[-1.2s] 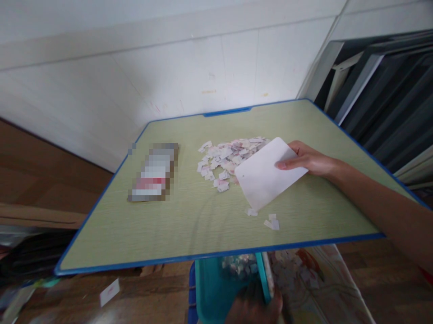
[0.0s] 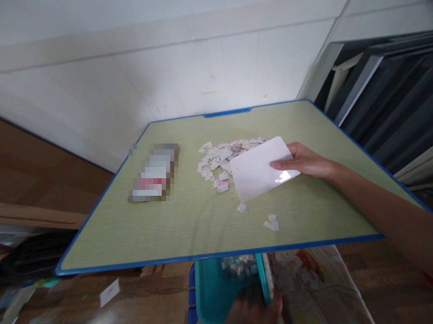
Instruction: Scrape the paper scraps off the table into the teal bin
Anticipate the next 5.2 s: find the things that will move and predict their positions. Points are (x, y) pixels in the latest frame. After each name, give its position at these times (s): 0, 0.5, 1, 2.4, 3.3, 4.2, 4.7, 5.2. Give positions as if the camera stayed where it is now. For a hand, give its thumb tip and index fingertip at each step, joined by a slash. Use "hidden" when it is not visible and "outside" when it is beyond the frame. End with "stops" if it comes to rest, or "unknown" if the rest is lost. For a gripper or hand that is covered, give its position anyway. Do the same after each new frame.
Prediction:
white plastic scraper sheet: (264, 168) (265, 163) (280, 171) (287, 192) (275, 177) (258, 193) (270, 190) (256, 196)
small clump of paper scraps: (272, 223) (272, 223) (270, 221) (295, 239) hidden hidden hidden hidden
single white paper scrap: (242, 208) (241, 200) (238, 181) stops
right hand: (276, 168)/(266, 164) (280, 167)/(271, 162) (293, 169)/(287, 168) (298, 183)/(291, 184) (286, 173)/(280, 172) (276, 191)/(267, 188) (283, 185)/(276, 185) (275, 195)/(263, 192)

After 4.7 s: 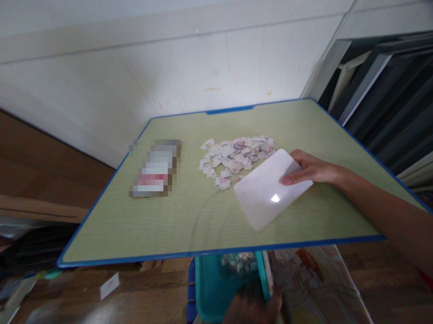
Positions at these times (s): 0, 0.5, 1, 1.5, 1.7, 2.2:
white plastic scraper sheet: (272, 188) (258, 194) (255, 193) (254, 204) (256, 204) (250, 198)
right hand: (285, 183)/(279, 183) (277, 193)/(265, 190) (276, 195)/(264, 193) (275, 202)/(267, 203) (277, 203)/(272, 205) (271, 201)/(261, 200)

